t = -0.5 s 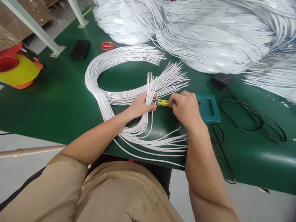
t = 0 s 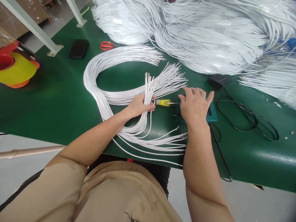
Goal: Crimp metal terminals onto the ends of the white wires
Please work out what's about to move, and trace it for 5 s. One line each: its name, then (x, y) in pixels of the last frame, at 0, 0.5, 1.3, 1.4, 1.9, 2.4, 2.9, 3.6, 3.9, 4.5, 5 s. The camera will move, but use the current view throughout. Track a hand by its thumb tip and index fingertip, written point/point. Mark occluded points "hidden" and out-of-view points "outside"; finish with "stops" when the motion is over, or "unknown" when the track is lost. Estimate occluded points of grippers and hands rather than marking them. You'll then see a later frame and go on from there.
left hand: (154, 107)/(155, 99) (157, 104)/(155, 94) (158, 106)/(159, 97) (159, 106)/(158, 97) (157, 108)/(158, 98) (155, 107)/(156, 97) (155, 108)/(155, 99) (156, 104)/(153, 94) (155, 100)/(154, 97) (157, 105)/(151, 101) (159, 108)/(152, 104)
right hand: (183, 95)/(183, 91) (169, 97)/(162, 98) (160, 102)/(157, 104) (161, 103)/(158, 105) (158, 102)/(157, 105) (171, 103)/(169, 105) (173, 102)/(169, 103) (152, 110)/(151, 113) (147, 127)/(150, 132) (156, 100)/(157, 106) (164, 90)/(162, 97)

